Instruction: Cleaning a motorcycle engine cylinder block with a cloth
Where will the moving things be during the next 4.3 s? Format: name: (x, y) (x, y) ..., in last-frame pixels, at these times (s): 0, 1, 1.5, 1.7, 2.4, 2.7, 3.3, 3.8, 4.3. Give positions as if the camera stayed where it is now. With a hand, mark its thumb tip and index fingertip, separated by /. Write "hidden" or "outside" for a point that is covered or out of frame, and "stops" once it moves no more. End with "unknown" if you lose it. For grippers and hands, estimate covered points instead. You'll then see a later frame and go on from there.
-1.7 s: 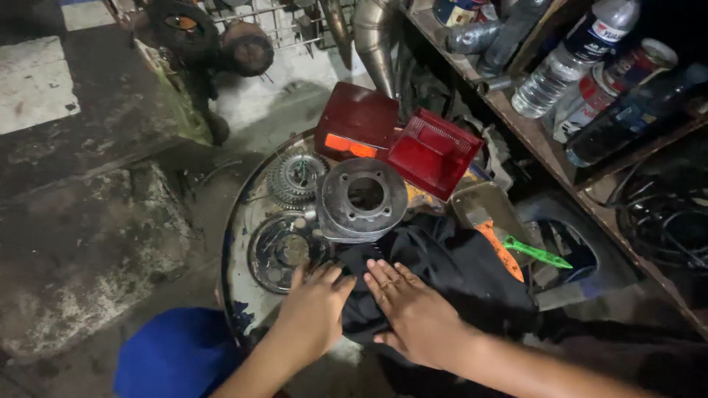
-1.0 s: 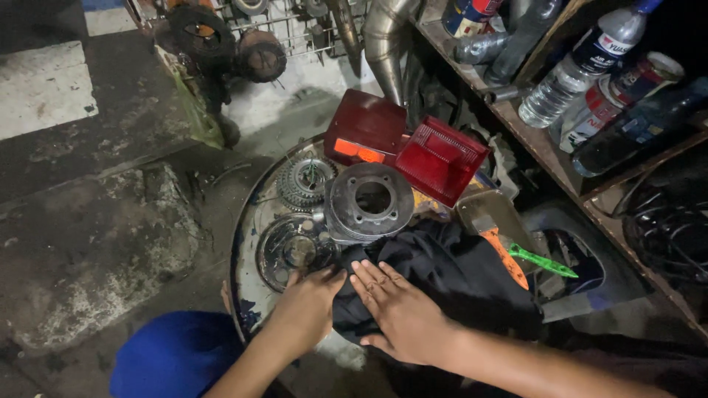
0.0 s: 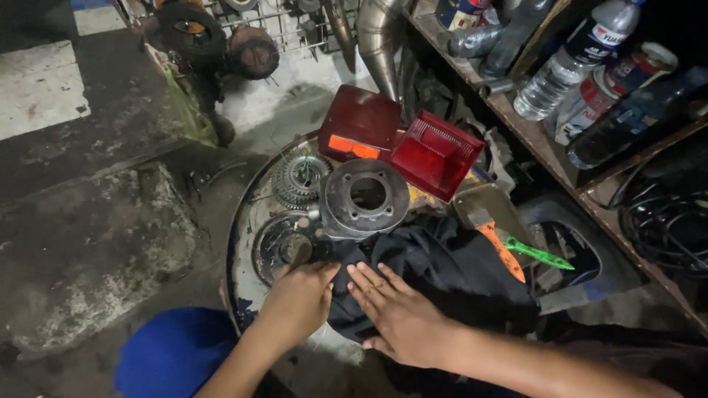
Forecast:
left hand: (328, 287)/(342, 267) (336, 290)/(355, 263) (360, 307)/(380, 263) (348, 305)/(365, 260) (353, 315)/(366, 265) (347, 309)/(362, 265) (347, 306)/(356, 257) (347, 300)/(352, 260) (346, 286)/(349, 255)
right hand: (362, 345)/(347, 287) (361, 346)/(349, 283) (385, 351)/(378, 285) (379, 350)/(370, 287) (375, 349)/(369, 281) (372, 351)/(369, 280) (371, 342)/(359, 276) (375, 376)/(364, 303) (373, 359)/(358, 297)

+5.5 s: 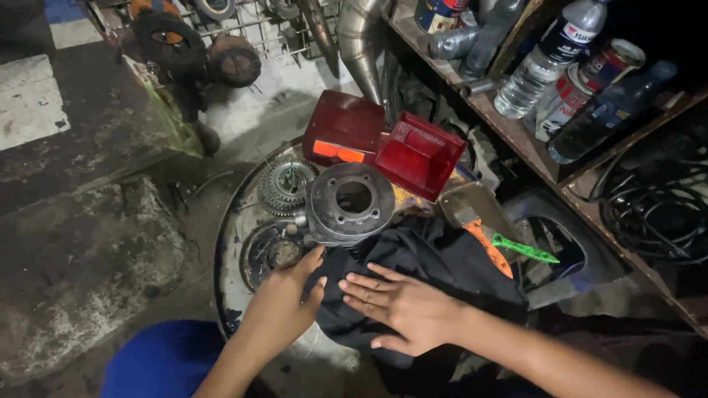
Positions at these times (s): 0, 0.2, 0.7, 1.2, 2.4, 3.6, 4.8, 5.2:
left hand: (321, 285)/(322, 245) (317, 282)/(321, 245) (323, 285)/(328, 250) (323, 278)/(334, 247) (323, 278)/(331, 257) (319, 274)/(325, 255) (332, 273)/(342, 259) (318, 264)/(320, 263)
right hand: (372, 344)/(345, 300) (362, 346)/(335, 302) (374, 345)/(349, 298) (369, 348)/(340, 300) (376, 349)/(351, 293) (355, 354)/(333, 290) (371, 345)/(356, 291) (350, 346)/(335, 294)

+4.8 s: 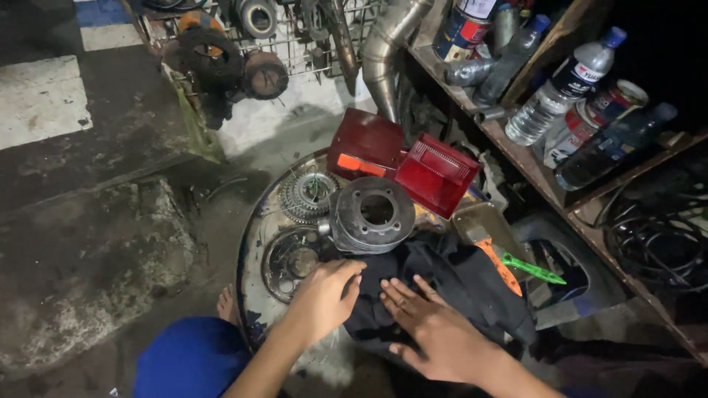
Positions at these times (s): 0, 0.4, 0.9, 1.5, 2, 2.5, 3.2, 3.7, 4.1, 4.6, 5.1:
left hand: (357, 278)/(366, 266) (342, 269)/(345, 268) (342, 266)/(347, 266) (344, 276)/(353, 260) (337, 276)/(343, 256) (355, 287)/(362, 270) (364, 284)/(368, 265) (356, 284)/(367, 266) (357, 271)/(361, 259) (361, 268)/(367, 252) (354, 266)/(360, 256)
right hand: (392, 350)/(380, 297) (373, 350)/(360, 298) (384, 348)/(373, 299) (382, 351)/(372, 300) (378, 352)/(374, 297) (388, 354)/(379, 300) (387, 341)/(378, 293) (375, 352)/(364, 298) (392, 344)/(391, 297) (378, 346)/(368, 297) (381, 345)/(374, 295)

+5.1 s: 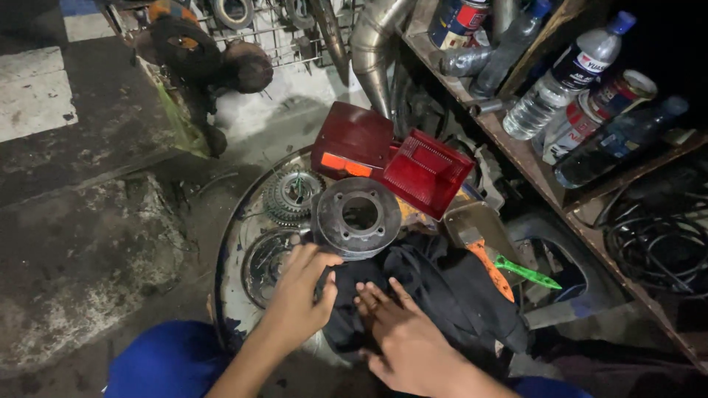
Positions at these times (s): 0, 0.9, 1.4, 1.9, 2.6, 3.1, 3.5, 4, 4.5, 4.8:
left hand: (332, 276)/(340, 265) (336, 280)/(345, 268) (347, 281)/(353, 270) (353, 281)/(355, 273) (342, 280)/(347, 269) (341, 277)/(346, 268) (342, 275)/(350, 266) (342, 274)/(347, 264) (337, 275)/(344, 266) (334, 272)/(341, 264)
right hand: (362, 357)/(356, 304) (362, 356)/(352, 304) (361, 359)/(356, 303) (359, 364)/(356, 306) (351, 367)/(353, 305) (342, 354)/(366, 293) (336, 356)/(346, 297) (339, 359)/(342, 296) (341, 374)/(343, 301) (343, 378)/(344, 306)

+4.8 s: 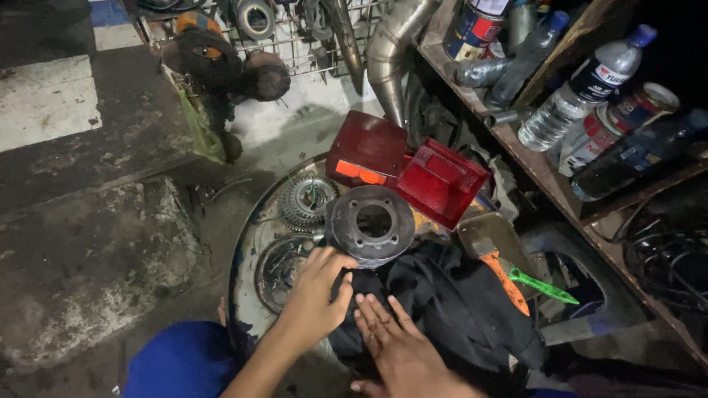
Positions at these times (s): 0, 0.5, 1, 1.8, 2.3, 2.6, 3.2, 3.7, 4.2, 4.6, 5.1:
left hand: (347, 279)/(354, 271) (344, 281)/(351, 274) (346, 281)/(353, 275) (351, 282)/(358, 276) (347, 284)/(352, 275) (346, 285)/(353, 272) (350, 286)/(364, 279) (349, 297)/(364, 283) (363, 305)/(362, 280) (363, 309)/(360, 279) (359, 302)/(360, 273)
right hand: (353, 387)/(355, 313) (360, 373)/(358, 309) (366, 375)/(363, 304) (359, 386)/(364, 313) (361, 364)/(360, 303) (366, 357)/(367, 299) (381, 393)/(390, 329) (399, 344)/(396, 325) (401, 340)/(399, 315) (402, 333)/(399, 313) (400, 340)/(395, 316)

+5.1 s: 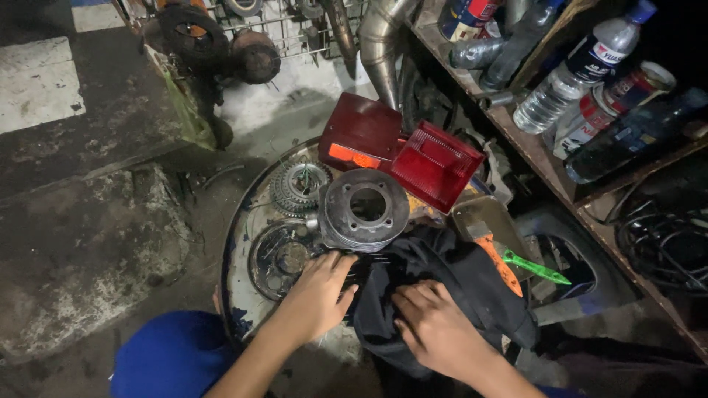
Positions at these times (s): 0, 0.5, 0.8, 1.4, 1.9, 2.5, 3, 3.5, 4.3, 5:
left hand: (355, 287)/(356, 257) (351, 291)/(355, 263) (352, 301)/(346, 258) (354, 314)/(342, 263) (352, 327)/(341, 263) (347, 327)/(345, 266) (347, 326)/(340, 283) (347, 325)/(338, 280) (345, 324)/(339, 280) (346, 326)/(339, 260)
right hand: (396, 322)/(391, 299) (396, 322)/(391, 301) (395, 320)/(389, 300) (389, 300)/(382, 280) (374, 284)/(365, 265) (365, 313)/(366, 292) (354, 313)/(360, 293) (359, 312)/(364, 286) (357, 317)/(361, 293) (359, 316)/(359, 283)

